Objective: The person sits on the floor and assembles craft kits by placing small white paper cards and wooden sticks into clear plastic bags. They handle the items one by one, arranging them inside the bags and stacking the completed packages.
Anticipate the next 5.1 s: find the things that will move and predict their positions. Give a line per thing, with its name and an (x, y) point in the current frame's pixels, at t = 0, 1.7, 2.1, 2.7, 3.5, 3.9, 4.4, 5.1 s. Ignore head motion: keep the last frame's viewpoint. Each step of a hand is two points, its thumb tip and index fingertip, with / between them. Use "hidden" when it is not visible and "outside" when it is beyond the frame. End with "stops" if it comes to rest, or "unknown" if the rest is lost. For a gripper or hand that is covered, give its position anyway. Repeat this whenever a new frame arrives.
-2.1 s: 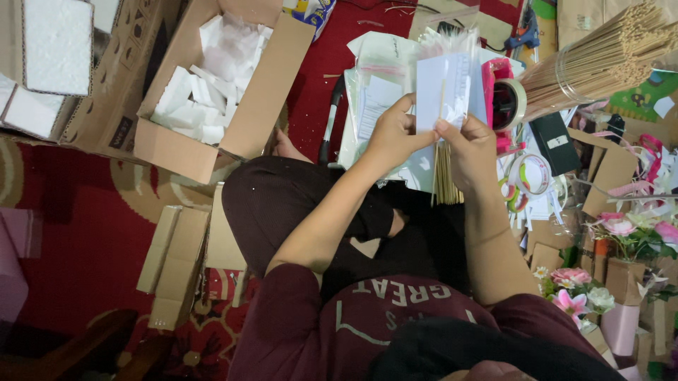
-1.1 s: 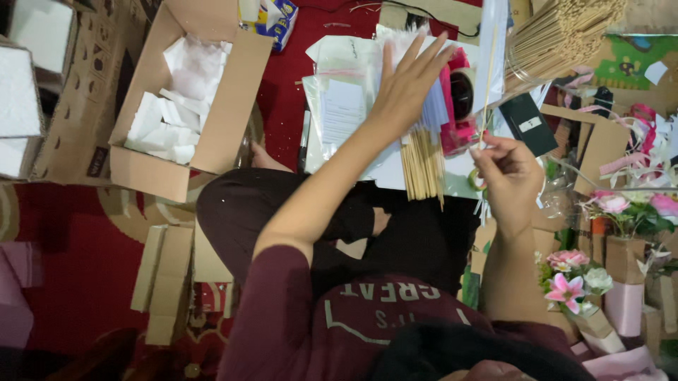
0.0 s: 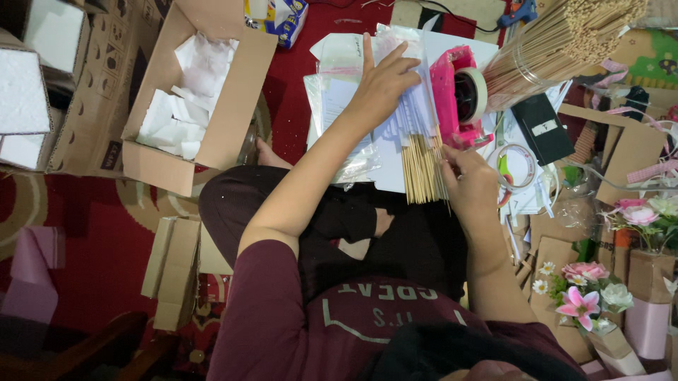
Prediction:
white card in clear plastic bag: (337, 104) (331, 77) (329, 83) (351, 92) (346, 98) (360, 108) (362, 114) (370, 111)
thin wooden stick: hidden hidden hidden hidden (338, 152) (356, 156) (357, 156) (368, 153)
left hand: (398, 82)/(415, 89) (317, 109)/(307, 93) (316, 109)/(313, 91) (314, 115)/(328, 102) (341, 129)/(334, 108) (355, 140)/(346, 115) (350, 133)/(340, 105) (366, 138)/(362, 129)

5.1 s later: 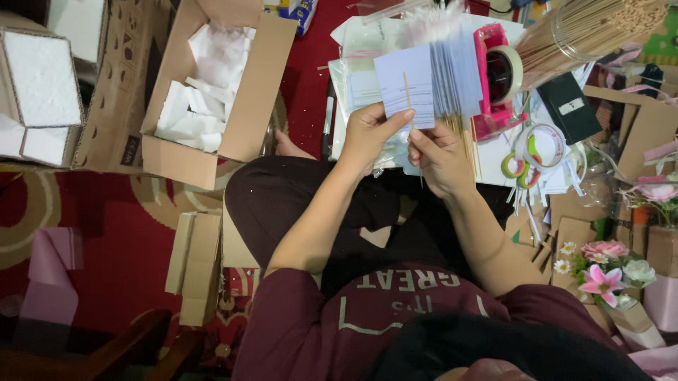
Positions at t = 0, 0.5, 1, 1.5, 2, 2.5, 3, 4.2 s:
white card in clear plastic bag: (406, 89) (409, 90) (479, 113) (497, 112) (494, 111) (496, 110) (466, 91) (399, 73)
thin wooden stick: (413, 129) (414, 131) (475, 151) (489, 151) (483, 151) (485, 149) (454, 138) (401, 117)
left hand: (414, 113)/(409, 104) (420, 112)/(414, 109) (487, 135)/(477, 131) (501, 132)/(495, 128) (492, 135)/(495, 128) (498, 132)/(496, 126) (460, 120)/(464, 110) (402, 97)/(406, 89)
right hand: (413, 130)/(414, 125) (413, 135)/(419, 121) (527, 104)/(528, 108) (514, 105)/(514, 107) (525, 107)/(524, 109) (524, 123)/(520, 126) (516, 124)/(518, 130) (515, 136)/(520, 134)

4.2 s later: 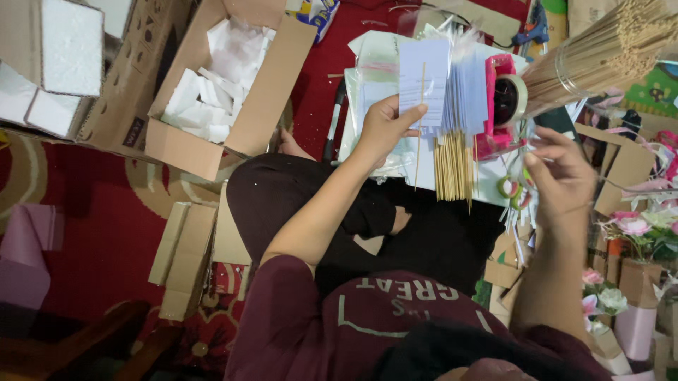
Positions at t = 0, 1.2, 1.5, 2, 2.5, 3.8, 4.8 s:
white card in clear plastic bag: (423, 85) (427, 86) (428, 87) (430, 91) (444, 99) (501, 128) (501, 134)
thin wooden stick: (420, 127) (424, 136) (428, 135) (433, 137) (439, 140) (483, 163) (478, 165)
left hand: (423, 108)/(427, 101) (427, 112)/(430, 105) (430, 114)/(432, 107) (433, 118)/(434, 104) (438, 124)/(440, 119) (497, 148)/(500, 140) (490, 151)/(499, 142)
right hand: (527, 156)/(532, 155) (439, 84)/(430, 73) (436, 79)/(433, 73) (429, 83)/(454, 65) (439, 92)/(440, 78) (527, 126)/(525, 132) (535, 138)/(531, 138)

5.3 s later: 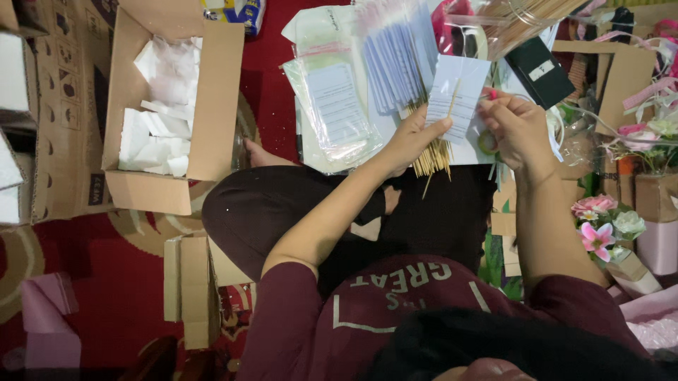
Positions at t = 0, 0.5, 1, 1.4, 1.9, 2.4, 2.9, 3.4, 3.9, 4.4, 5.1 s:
white card in clear plastic bag: (456, 97) (323, 48) (311, 45) (313, 50) (315, 52) (316, 47) (349, 58) (364, 49) (307, 37) (425, 17) (449, 33)
thin wooden stick: (441, 138) (340, 85) (334, 89) (337, 88) (338, 90) (341, 91) (350, 106) (359, 97) (333, 82) (439, 109) (457, 117)
left hand: (449, 120)/(457, 107) (337, 76)/(338, 63) (318, 73)/(324, 64) (318, 78)/(326, 69) (321, 82)/(327, 70) (347, 92)/(337, 70) (350, 105)/(328, 73) (357, 104)/(339, 73) (328, 82)/(323, 86) (393, 83)/(393, 67) (408, 74)/(436, 47)
right hand: (485, 105)/(486, 105) (486, 103)/(488, 109) (458, 117)/(456, 112) (368, 92)/(342, 97) (363, 85)/(340, 87) (355, 91)/(341, 84) (344, 97)/(349, 100) (352, 96)/(355, 95) (360, 133)/(372, 120) (435, 128)/(443, 109) (458, 130)/(460, 115)

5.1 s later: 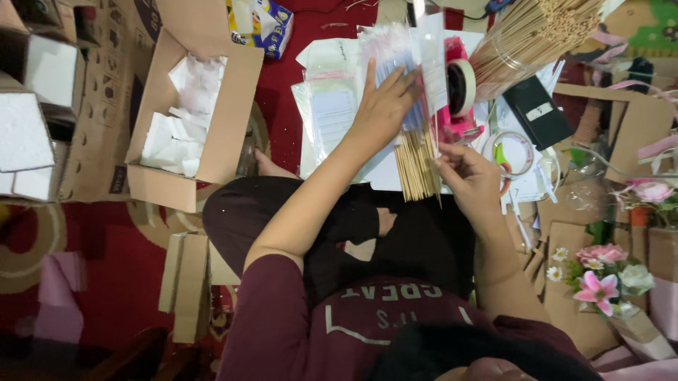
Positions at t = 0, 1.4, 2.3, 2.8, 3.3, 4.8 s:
white card in clear plastic bag: (433, 72) (424, 84) stops
white card in clear plastic bag: (333, 114) (333, 114) (330, 120) (326, 109) (338, 90) (346, 112)
left hand: (399, 105)/(423, 83) (341, 115)/(315, 123) (307, 117)/(300, 135) (294, 112)/(299, 112) (305, 110)/(308, 95) (320, 123)/(290, 94)
right hand: (436, 160)/(440, 146) (465, 141)/(461, 142) (550, 22)/(553, 40) unknown

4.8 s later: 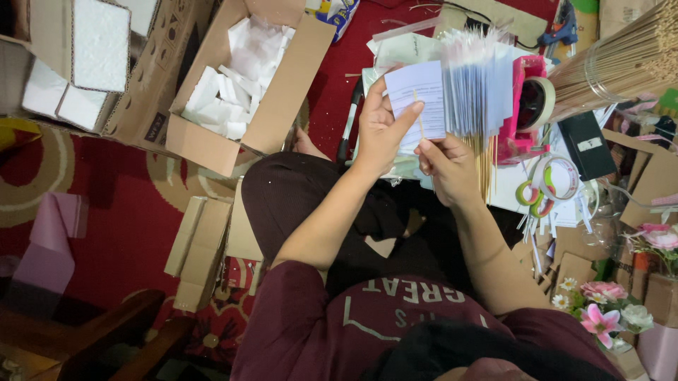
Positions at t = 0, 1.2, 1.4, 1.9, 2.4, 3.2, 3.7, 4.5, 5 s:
white card in clear plastic bag: (416, 104) (445, 94) (445, 94) (442, 97) (516, 129) (528, 126) (528, 124) (529, 122) (486, 109)
thin wooden stick: (424, 143) (441, 139) (441, 139) (446, 143) (505, 170) (516, 168) (517, 167) (517, 163) (487, 161)
left hand: (419, 105)/(397, 69) (447, 126)/(445, 129) (449, 129)/(446, 133) (448, 127)/(449, 122) (517, 158)/(513, 152) (527, 154)/(526, 150) (529, 152)/(528, 149) (526, 150)/(529, 146) (489, 141)/(492, 136)
right hand: (424, 141)/(425, 141) (438, 136)/(436, 137) (439, 136)/(436, 136) (537, 136)/(544, 128) (544, 134)/(542, 137) (541, 134)/(540, 136) (547, 146)/(548, 139) (542, 147)/(543, 147) (543, 153)/(544, 162)

